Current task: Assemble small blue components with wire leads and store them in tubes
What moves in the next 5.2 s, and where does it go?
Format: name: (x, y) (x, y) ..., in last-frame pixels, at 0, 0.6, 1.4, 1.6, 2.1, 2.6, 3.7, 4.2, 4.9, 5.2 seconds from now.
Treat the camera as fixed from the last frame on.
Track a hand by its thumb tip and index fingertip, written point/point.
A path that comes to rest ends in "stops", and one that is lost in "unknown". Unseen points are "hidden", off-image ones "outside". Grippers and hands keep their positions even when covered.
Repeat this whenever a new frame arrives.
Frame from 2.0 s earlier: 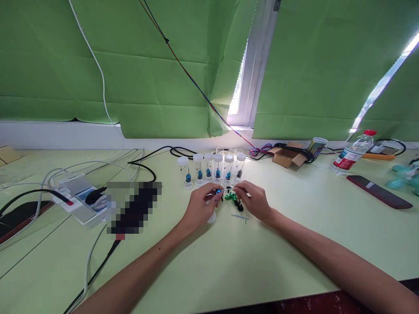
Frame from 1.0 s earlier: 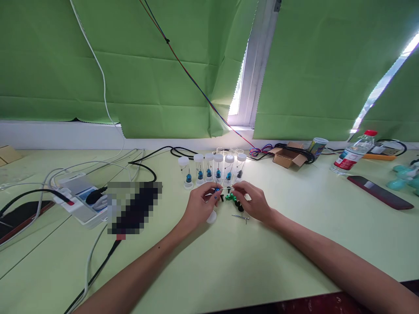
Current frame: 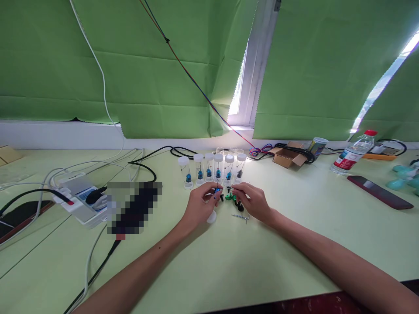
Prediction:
right hand: (237, 191)/(231, 191) (238, 189)/(238, 196) (236, 191)/(234, 186) (237, 190)/(234, 188) (236, 191)/(235, 187) (236, 190)/(234, 190) (235, 191)/(238, 199) (234, 193)/(231, 188) (236, 190)/(232, 191) (237, 189)/(234, 195)

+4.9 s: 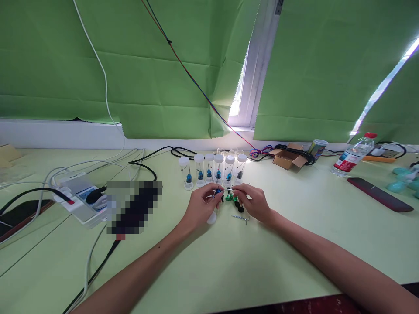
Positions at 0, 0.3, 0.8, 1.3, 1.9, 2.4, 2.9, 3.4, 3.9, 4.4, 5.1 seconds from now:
right hand: (236, 191)/(232, 192) (237, 190)/(235, 196) (235, 187)/(239, 198) (235, 188)/(235, 193) (235, 191)/(233, 187) (234, 191)/(233, 190) (234, 190)/(235, 197) (233, 190)/(236, 202) (233, 188)/(241, 204) (231, 194)/(229, 189) (233, 190)/(231, 196)

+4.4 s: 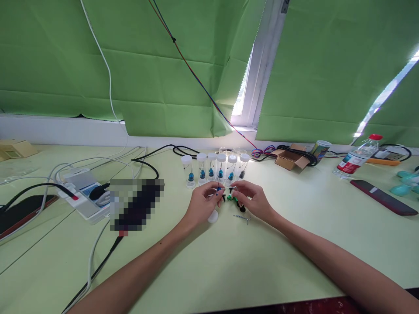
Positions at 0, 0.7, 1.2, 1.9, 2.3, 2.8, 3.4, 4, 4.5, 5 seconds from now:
right hand: (234, 193)/(232, 188) (236, 190)/(233, 195) (236, 188)/(237, 199) (236, 186)/(237, 200) (234, 191)/(233, 188) (235, 190)/(233, 190) (235, 190)/(233, 193) (235, 190)/(237, 201) (235, 190)/(242, 204) (235, 191)/(242, 204)

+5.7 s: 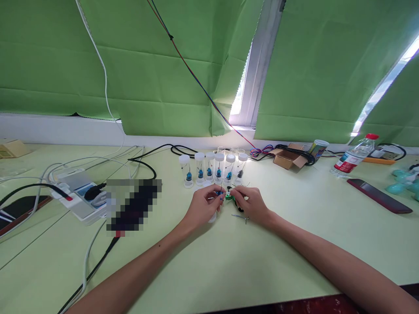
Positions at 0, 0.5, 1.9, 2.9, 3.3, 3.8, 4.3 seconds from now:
right hand: (232, 191)/(237, 203) (232, 191)/(235, 202) (232, 191)/(232, 194) (234, 191)/(231, 191) (235, 190)/(233, 195) (235, 188)/(237, 197) (236, 189)/(233, 185)

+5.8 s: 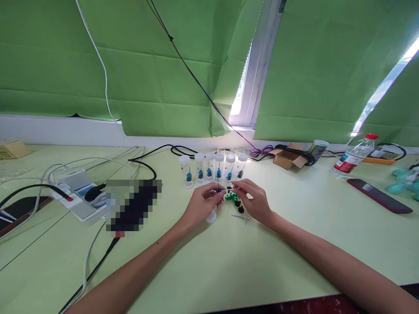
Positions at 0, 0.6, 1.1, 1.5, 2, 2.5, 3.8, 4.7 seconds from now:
left hand: (227, 193)/(226, 192) (227, 193)/(226, 193) (226, 193)/(225, 193) (227, 193)/(226, 193) (227, 193)/(226, 194) (228, 194)/(227, 195) (221, 187)/(219, 187) (223, 191)/(219, 192)
right hand: (237, 190)/(230, 185) (236, 190)/(230, 186) (235, 190)/(230, 191) (235, 189)/(232, 193) (236, 189)/(235, 197) (235, 189)/(237, 199) (236, 185)/(235, 189) (236, 188)/(234, 190)

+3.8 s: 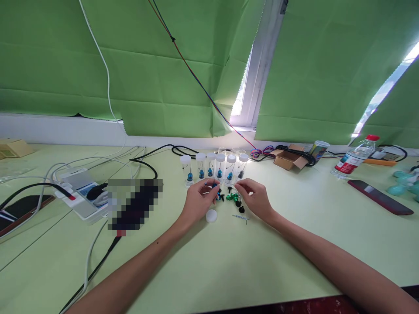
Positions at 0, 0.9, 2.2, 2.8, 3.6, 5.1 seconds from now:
small blue component with wire leads: (214, 186) (215, 190) (215, 188) (215, 193) (219, 200) (220, 204)
left hand: (222, 187)/(220, 187) (224, 191)/(220, 192) (220, 188)/(217, 184) (224, 194)/(223, 196) (224, 201)/(226, 199) (219, 184)/(221, 193)
right hand: (237, 185)/(236, 189) (237, 188)/(235, 190) (231, 200)/(234, 205) (232, 199)/(236, 205) (236, 192)/(234, 195) (245, 190)/(235, 187)

